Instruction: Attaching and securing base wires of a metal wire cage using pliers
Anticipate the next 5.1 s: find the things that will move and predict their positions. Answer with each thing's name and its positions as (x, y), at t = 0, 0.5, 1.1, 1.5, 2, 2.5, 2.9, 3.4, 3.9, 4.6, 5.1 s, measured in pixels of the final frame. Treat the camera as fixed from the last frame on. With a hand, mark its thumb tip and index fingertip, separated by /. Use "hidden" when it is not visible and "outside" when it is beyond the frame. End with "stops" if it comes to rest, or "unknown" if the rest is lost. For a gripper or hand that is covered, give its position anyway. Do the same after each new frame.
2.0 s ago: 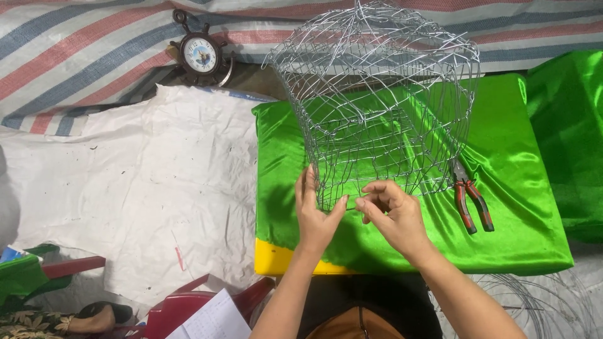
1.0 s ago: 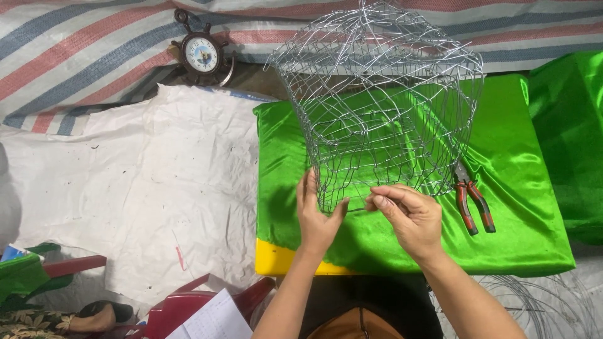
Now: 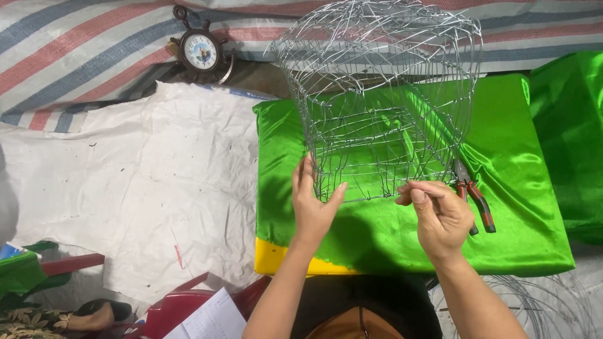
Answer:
metal wire cage: (380, 99) (392, 100) (383, 101) (384, 104) (396, 104) (407, 108) (407, 117) (399, 116) (377, 114) stops
short piece of wire: (407, 187) (464, 186) (470, 174) (473, 167) (491, 160) (539, 143) (530, 137) (522, 143) hidden hidden hidden
left hand: (344, 183)/(310, 151) (337, 185)/(310, 147) (330, 194)/(305, 158) (335, 197)/(308, 163) (329, 184)/(302, 140) (334, 175)/(303, 122) (340, 178)/(311, 132) (338, 192)/(303, 143) (325, 200)/(289, 166) (324, 213)/(298, 195) (344, 193)/(337, 169)
right hand: (414, 190)/(409, 185) (483, 181)/(476, 187) (470, 172)/(462, 186) (480, 165)/(467, 179) (509, 143)/(497, 160) (568, 111)/(548, 129) (553, 106)/(534, 125) (547, 119)/(529, 136) (512, 206)/(502, 208) (455, 186)/(451, 190) (453, 185)/(444, 196)

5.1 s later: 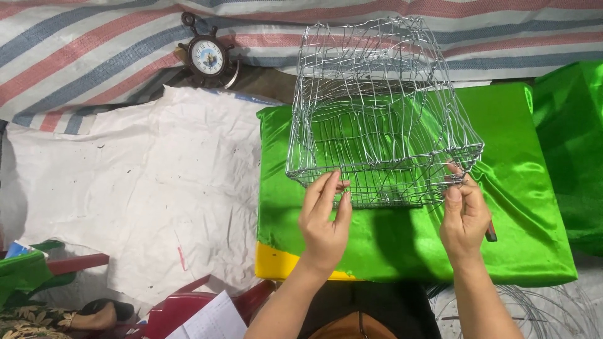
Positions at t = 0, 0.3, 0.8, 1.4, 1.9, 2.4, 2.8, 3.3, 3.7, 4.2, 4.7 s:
left hand: (345, 193)/(338, 169) (348, 187)/(345, 169) (352, 186)/(349, 169) (353, 185)/(351, 169) (351, 185)/(349, 171) (353, 192)/(352, 178) (344, 197)/(345, 184) (343, 198)/(340, 184) (343, 202)/(339, 186) (349, 205)/(342, 189) (337, 209)/(331, 192)
right hand: (452, 187)/(444, 197) (451, 187)/(443, 196) (450, 187)/(441, 196) (449, 185)/(440, 195) (452, 189)/(444, 196) (464, 191)/(463, 192) (445, 209)/(453, 205) (432, 213)/(443, 210) (430, 215)/(442, 211) (482, 183)/(482, 174) (439, 172)/(451, 148)

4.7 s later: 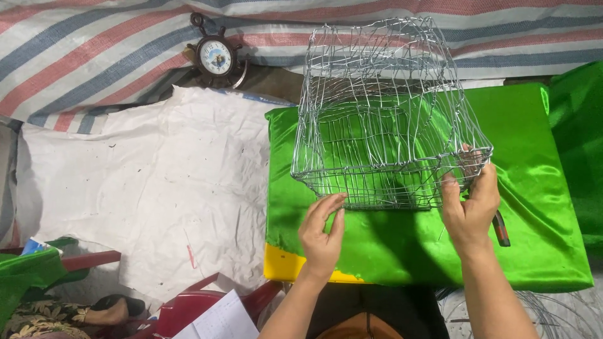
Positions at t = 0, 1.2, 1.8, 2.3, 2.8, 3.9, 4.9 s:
left hand: (345, 211)/(339, 194) (363, 222)/(355, 197) (380, 207)/(354, 175) (379, 203)/(359, 172) (362, 198)/(337, 164) (380, 194)/(366, 162) (358, 217)/(344, 191)
right hand: (451, 175)/(464, 150) (460, 175)/(462, 148) (459, 172)/(459, 147) (457, 173)/(457, 149) (454, 194)/(465, 159) (466, 150)/(469, 118) (482, 173)/(479, 137)

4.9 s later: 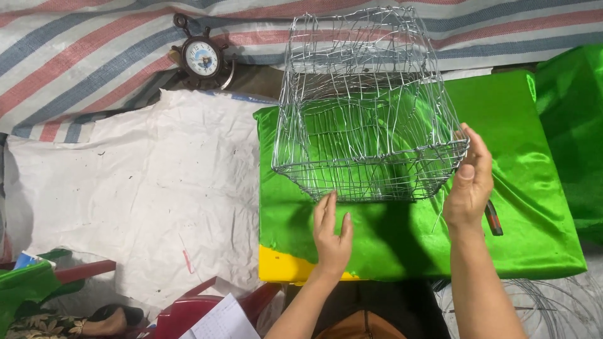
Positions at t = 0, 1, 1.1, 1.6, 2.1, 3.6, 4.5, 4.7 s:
metal wire cage: (366, 107) (381, 108) (378, 105) (377, 104) (376, 104) (372, 104) stops
left hand: (349, 215)/(334, 190) (322, 192)/(324, 184) (322, 190)/(322, 182) (325, 186)/(322, 181) (325, 189)/(324, 181) (367, 210)/(372, 203) (367, 182)/(372, 177) (367, 182)/(372, 178)
right hand: (468, 167)/(465, 130) (422, 205)/(450, 194) (399, 213)/(405, 204) (376, 190)/(376, 186) (380, 186)/(385, 186) (385, 180)/(386, 183) (385, 184)/(374, 173) (389, 181)/(378, 175)

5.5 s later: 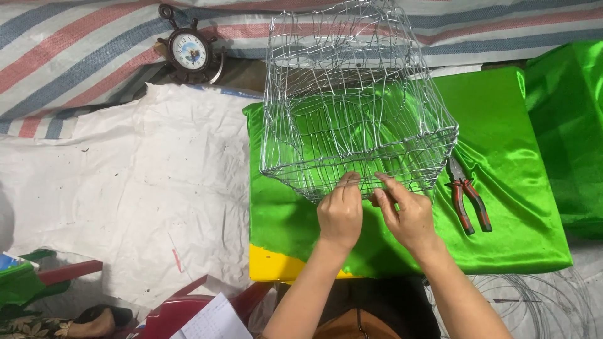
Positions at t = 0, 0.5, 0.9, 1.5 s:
metal wire cage: (353, 104) (359, 103) (370, 102) (368, 104)
left hand: (354, 178)/(357, 174) (356, 177)/(359, 174) (363, 181)/(367, 177) (355, 197)/(357, 185)

